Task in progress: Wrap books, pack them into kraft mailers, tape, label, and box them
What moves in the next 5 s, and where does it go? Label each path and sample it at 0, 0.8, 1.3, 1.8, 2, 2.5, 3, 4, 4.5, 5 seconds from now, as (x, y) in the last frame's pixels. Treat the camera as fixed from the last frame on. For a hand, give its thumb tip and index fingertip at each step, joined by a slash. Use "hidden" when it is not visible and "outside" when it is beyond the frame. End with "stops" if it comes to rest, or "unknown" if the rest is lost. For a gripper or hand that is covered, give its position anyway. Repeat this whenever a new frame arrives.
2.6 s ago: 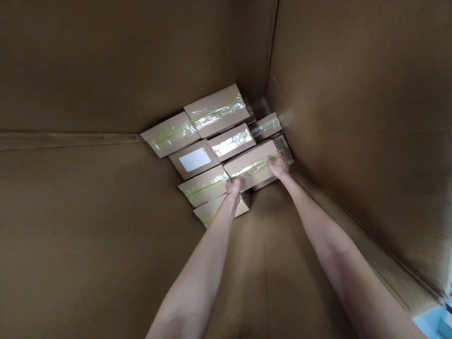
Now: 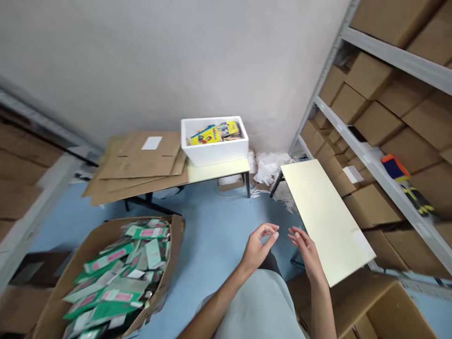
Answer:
yellow book with blue spine: (206, 137) (206, 137) (206, 137) (201, 128) (233, 133) (300, 172) (330, 176) (334, 161) (341, 160) (351, 169)
left hand: (279, 233)/(276, 236) (207, 150)/(208, 156) (188, 125)/(193, 132) unknown
right hand: (295, 232)/(291, 228) (223, 139)/(223, 144) (210, 139)/(215, 142) (210, 120)/(212, 125) (246, 114)/(245, 125) (321, 169)/(314, 176) (343, 182)/(338, 187) (348, 150)/(343, 158) (356, 157)/(354, 163) (345, 158)/(357, 164)

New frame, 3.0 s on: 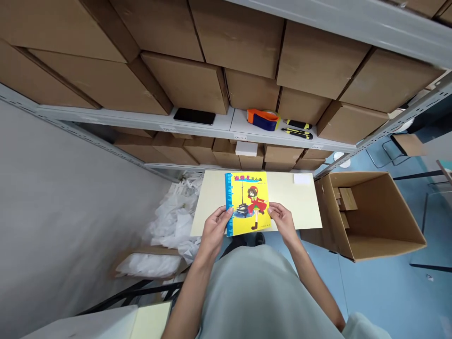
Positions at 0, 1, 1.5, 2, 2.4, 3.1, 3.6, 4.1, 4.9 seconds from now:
yellow book with blue spine: (248, 202) (231, 194) (234, 185) (254, 181) (263, 194) (265, 183) (267, 193) (259, 188) (252, 206)
left hand: (233, 208)/(234, 207) (205, 197)/(215, 189) (212, 195)/(222, 189) (252, 206)/(251, 196) (247, 204)/(243, 191) (265, 207)/(264, 196) (250, 203)/(248, 194) (256, 203)/(252, 195) (240, 205)/(235, 200)
right hand: (268, 208)/(266, 205) (232, 192)/(235, 189) (247, 184)/(250, 178) (242, 206)/(256, 183) (282, 191)/(276, 188) (261, 200)/(264, 184) (281, 196)/(273, 192) (269, 199)/(274, 184) (262, 207)/(259, 200)

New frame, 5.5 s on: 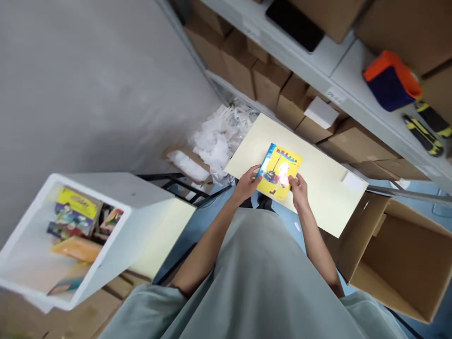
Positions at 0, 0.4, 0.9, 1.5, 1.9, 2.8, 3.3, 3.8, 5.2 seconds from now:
yellow book with blue spine: (279, 172) (274, 143) (268, 140) stops
white foam wrapping sheet: hidden hidden hidden hidden (187, 138) (186, 139) (189, 139) (178, 122) (256, 134)
white foam wrapping sheet: hidden hidden hidden hidden hidden hidden hidden (195, 124) (287, 157)
left hand: (265, 174)/(262, 166) (253, 152)/(256, 139) (216, 149)/(218, 145) (194, 152)/(194, 150) (195, 145)/(195, 140) (198, 146)/(199, 143) (198, 143)/(197, 141) (178, 127)/(180, 129) (256, 148)/(255, 145)
right hand: (289, 174)/(288, 172) (276, 143)/(278, 144) (228, 129)/(235, 129) (211, 138)/(213, 136) (205, 136)/(207, 136) (207, 137)/(208, 139) (209, 139)/(210, 142) (198, 129)/(198, 131) (297, 170)/(297, 172)

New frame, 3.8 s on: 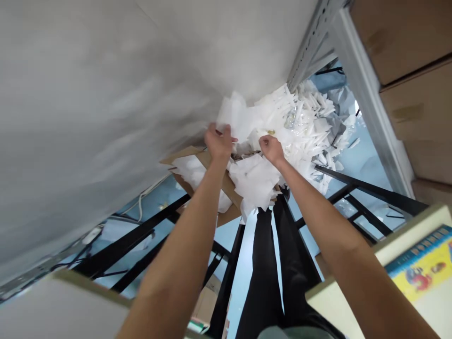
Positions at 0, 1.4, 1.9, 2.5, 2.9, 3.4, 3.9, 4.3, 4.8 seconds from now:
white foam wrapping sheet: (232, 115) outside outside outside (445, 331) outside outside outside outside
white foam wrapping sheet: (260, 130) outside outside hidden hidden hidden outside outside hidden
left hand: (229, 124)/(229, 126) outside outside outside (405, 298)/(396, 283) (409, 313)/(410, 309) outside outside (442, 338)/(443, 321)
right hand: (260, 140)/(257, 140) outside outside outside/(426, 321) (427, 336)/(421, 316) (435, 328)/(435, 315) (440, 330)/(434, 316) outside outside/(446, 328)

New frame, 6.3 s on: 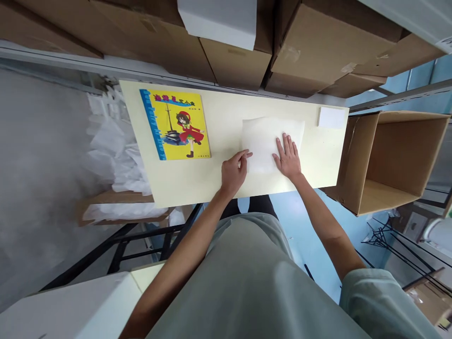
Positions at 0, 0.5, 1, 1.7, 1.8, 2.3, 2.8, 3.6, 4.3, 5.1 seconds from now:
yellow book with blue spine: (176, 124) (176, 124) (202, 135) (286, 142) (285, 143) (286, 143) (287, 141) (291, 145) (197, 144) (164, 120)
white foam wrapping sheet: (270, 144) (267, 140) (267, 140) (267, 140) (267, 140) (292, 135) (289, 136) (290, 142) (182, 140) (150, 114)
left hand: (245, 155)/(252, 152) (169, 148)/(159, 135) (195, 156)/(194, 154) (266, 154)/(265, 149) (254, 150)/(246, 142) (284, 152)/(282, 154) (280, 154)/(283, 150) (280, 148)/(279, 143) (179, 159)/(174, 147) (177, 149)/(164, 128)
right hand: (272, 154)/(276, 139) (220, 154)/(219, 143) (224, 141)/(228, 139) (297, 145)/(297, 145) (296, 148)/(299, 144) (296, 149)/(298, 144) (291, 148)/(287, 144) (296, 150)/(303, 144) (204, 157)/(206, 149) (207, 143)/(207, 133)

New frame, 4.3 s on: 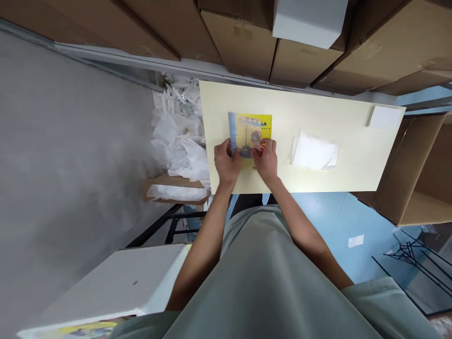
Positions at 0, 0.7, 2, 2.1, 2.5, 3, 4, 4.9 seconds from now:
yellow book with blue spine: (251, 137) (232, 115) (239, 111) stops
white foam wrapping sheet: (244, 134) (226, 110) (201, 119) stops
white foam wrapping sheet: (314, 153) (314, 153) (187, 179) (157, 183) (144, 196) (73, 286) hidden hidden
left hand: (237, 150)/(233, 140) (240, 142)/(233, 123) (178, 187)/(174, 179) (156, 193)/(151, 187) (136, 202)/(130, 197) (133, 282)/(129, 273) outside outside
right hand: (256, 150)/(259, 143) (264, 137)/(264, 129) (219, 170)/(224, 168) (193, 178)/(198, 176) (175, 188)/(178, 185) (158, 245)/(162, 235) outside outside

